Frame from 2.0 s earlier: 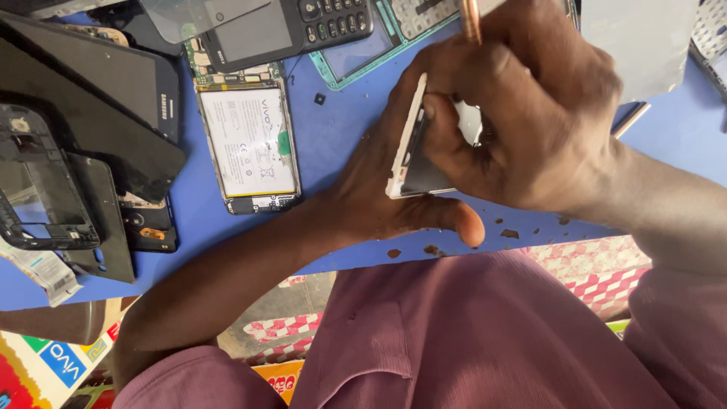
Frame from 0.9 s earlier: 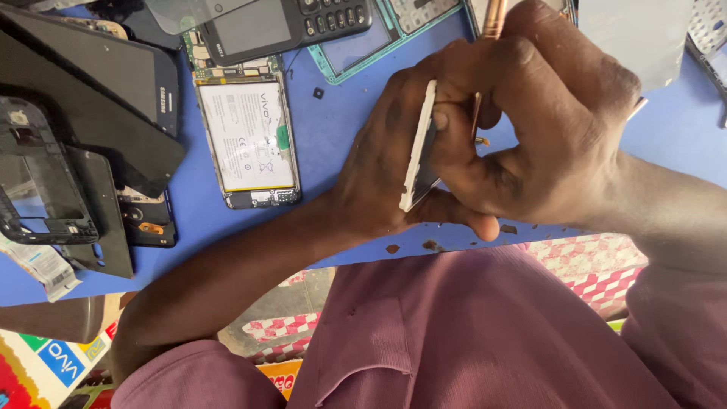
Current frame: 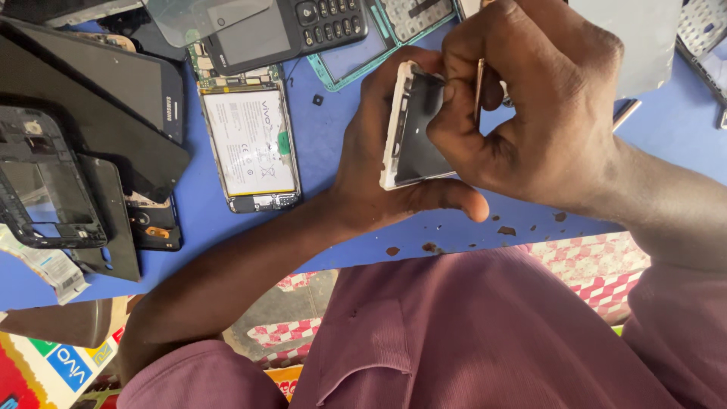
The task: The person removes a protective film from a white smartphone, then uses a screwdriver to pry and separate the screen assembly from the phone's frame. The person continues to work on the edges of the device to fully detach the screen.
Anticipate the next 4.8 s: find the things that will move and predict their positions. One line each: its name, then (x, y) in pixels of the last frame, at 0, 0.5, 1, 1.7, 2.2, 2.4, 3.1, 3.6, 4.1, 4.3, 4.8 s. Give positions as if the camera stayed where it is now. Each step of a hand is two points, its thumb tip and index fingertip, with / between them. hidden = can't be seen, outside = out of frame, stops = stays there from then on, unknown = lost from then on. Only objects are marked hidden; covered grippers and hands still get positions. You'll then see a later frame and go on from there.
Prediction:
white smartphone frame: (423, 134) (410, 113) (408, 127) (407, 128) (404, 123) (407, 125) (414, 120) (405, 133) (394, 132) (401, 133) (392, 122)
copper precision screwdriver: (482, 62) (472, 61) (479, 25) (481, 20) (488, 27) (487, 27) (543, 74) (565, 2) (520, 35) (515, 39) (504, 50)
small black gasket piece: hidden hidden hidden hidden hidden (440, 50) (449, 45) (464, 59) (475, 69) (466, 75) (440, 77)
left hand: (473, 221)/(417, 68) (449, 200)/(407, 42) (431, 182)/(422, 30) (362, 103)/(408, 94) (358, 105)/(424, 78) (367, 131)/(435, 54) (400, 137)/(448, 42) (354, 107)/(445, 72) (324, 84)/(441, 79) (338, 94)/(445, 78) (327, 93)/(429, 66)
right hand: (470, 74)/(472, 73) (458, 77)/(454, 60) (467, 64)/(438, 52) (463, 35)/(455, 36) (459, 39)/(455, 46) (455, 46)/(455, 49) (473, 45)/(481, 61) (529, 46)/(520, 41) (485, 66)/(490, 39) (483, 64)/(482, 38) (533, 31)/(509, 29)

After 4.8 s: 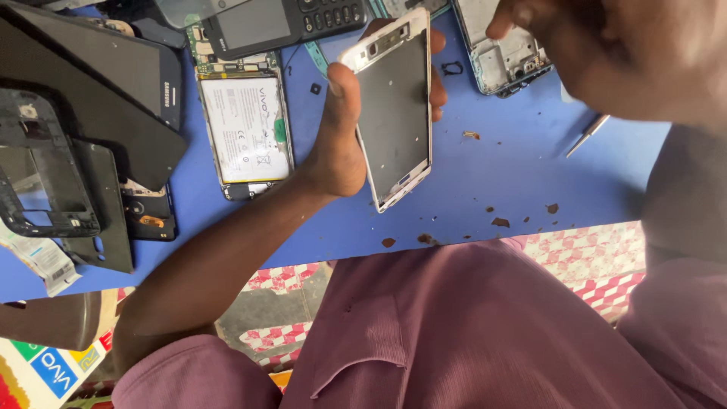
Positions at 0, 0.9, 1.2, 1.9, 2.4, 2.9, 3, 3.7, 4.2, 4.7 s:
white smartphone frame: (394, 110) (404, 109) (407, 108) (406, 89) (437, 83) (436, 84) (433, 83) (431, 95) (432, 96) (435, 99)
copper precision screwdriver: (505, 40) (483, 62) (501, 52) (541, 29) (521, 69) (519, 79) (517, 74) (499, 102) (502, 117) (493, 111)
left hand: (330, 77)/(430, 54) (379, 76)/(424, 46) (401, 75)/(422, 47) (419, 101)/(405, 22) (421, 61)/(409, 14) (418, 55)/(427, 25) (417, 52)/(424, 30) (419, 63)/(424, 56) (417, 64)/(421, 49) (429, 74)/(429, 68)
right hand: (535, 19)/(512, 18) (478, 55)/(453, 25) (476, 59)/(448, 29) (505, 27)/(512, 30) (491, 56)/(492, 33) (490, 59)/(490, 47) (489, 57)/(490, 50) (473, 67)/(455, 56) (473, 72)/(454, 57) (474, 68)/(449, 55)

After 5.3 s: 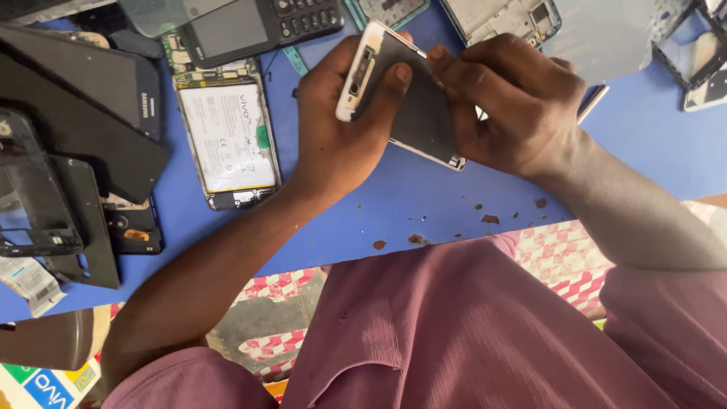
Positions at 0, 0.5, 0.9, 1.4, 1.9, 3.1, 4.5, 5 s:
white smartphone frame: (415, 99) (417, 98) (412, 94) (418, 108) (421, 99) (414, 90) (413, 83) (419, 85)
copper precision screwdriver: (482, 109) (481, 111) (480, 113) (478, 115) (486, 122) hidden (544, 105) (539, 122)
left hand: (406, 68)/(408, 48) (407, 70)/(409, 69) (404, 69)/(409, 55) (410, 78)/(414, 70) (406, 70)/(408, 55) (401, 63)/(400, 58) (402, 54)/(384, 75) (408, 55)/(387, 72)
right hand: (463, 71)/(443, 66) (457, 68)/(426, 47) (453, 74)/(426, 54) (462, 79)/(433, 59) (462, 79)/(437, 54) (465, 78)/(447, 69) (523, 87)/(521, 86) (513, 102)/(513, 95)

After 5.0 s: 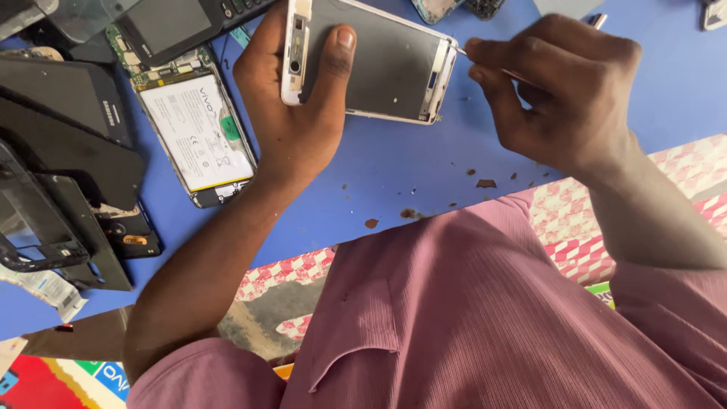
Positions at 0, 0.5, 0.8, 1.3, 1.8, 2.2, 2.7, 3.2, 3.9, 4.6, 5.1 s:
white smartphone frame: (370, 59) (369, 57) (372, 58) (373, 55) (376, 57) (380, 50) (374, 57) (372, 54) (386, 76) (368, 77) (376, 75)
copper precision screwdriver: (517, 77) (502, 63) (502, 64) (503, 80) (507, 79) hidden hidden hidden (446, 65) (436, 39) (428, 19)
left hand: (346, 28)/(335, 51) (349, 26)/(337, 46) (350, 25)/(337, 47) (351, 24)/(338, 44) (352, 23)/(336, 34) (351, 22)/(335, 41) (349, 24)/(345, 13) (344, 20)/(342, 17) (357, 41)/(356, 36) (342, 30)/(346, 16) (353, 36)/(350, 35)
right hand: (486, 58)/(481, 51) (463, 39)/(460, 35) (469, 44)/(461, 34) (478, 44)/(468, 45) (472, 39)/(463, 37) (480, 35)/(456, 26) (455, 40)/(425, 22) (442, 44)/(423, 27) (415, 45)/(391, 28) (388, 38)/(349, 16) (394, 8)/outside

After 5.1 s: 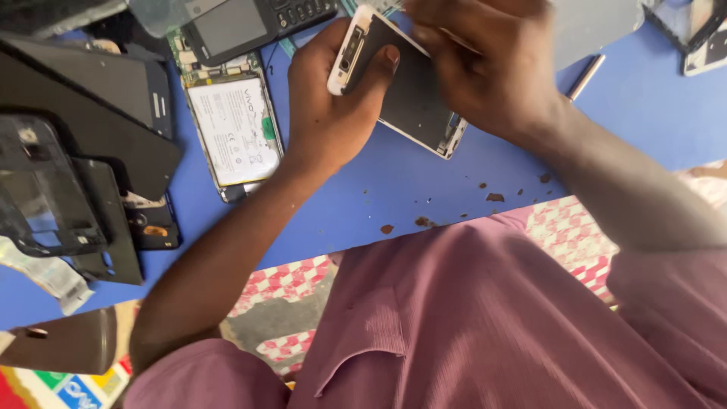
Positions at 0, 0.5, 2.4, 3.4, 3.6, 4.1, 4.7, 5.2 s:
white smartphone frame: (407, 85) (414, 98) (435, 102) (432, 104) (429, 105) (431, 108) (436, 108) (434, 114)
copper precision screwdriver: (460, 41) (457, 74) hidden hidden (481, 83) hidden hidden (475, 99)
left hand: (392, 50)/(389, 49) (417, 67)/(415, 55) (431, 71)/(426, 73) (429, 72)/(426, 73) (432, 72)/(427, 75) (432, 77)/(430, 78) (433, 80)/(435, 78) (435, 85)/(436, 83)
right hand: (432, 30)/(423, 18) (447, 62)/(429, 38) (490, 38)/(500, 59) (452, 51)/(445, 45) (451, 57)/(441, 47) (461, 61)/(439, 52) (456, 89)/(437, 78) (458, 90)/(439, 81)

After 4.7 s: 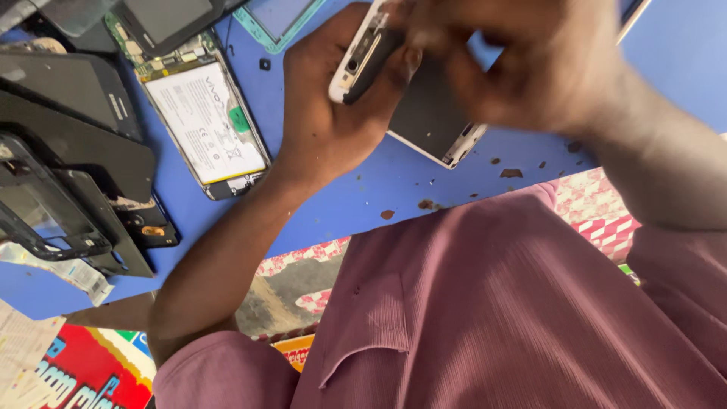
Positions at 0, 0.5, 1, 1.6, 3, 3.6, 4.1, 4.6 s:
white smartphone frame: (418, 86) (417, 94) (424, 89) (418, 97) (419, 110) (423, 101) (421, 96) (419, 86)
copper precision screwdriver: hidden (467, 69) (464, 16) (449, 32) (454, 43) (456, 25) (458, 11) (470, 3)
left hand: (412, 49)/(412, 47) (415, 55)/(415, 53) (415, 57)/(410, 56) (407, 72)/(410, 56) (416, 78)/(415, 70) (413, 58)/(415, 48) (414, 44)/(414, 38) (406, 43)/(408, 36)
right hand: (442, 58)/(412, 50) (447, 57)/(417, 52) (421, 41)/(420, 32) (401, 85)/(406, 70) (424, 67)/(435, 56) unknown

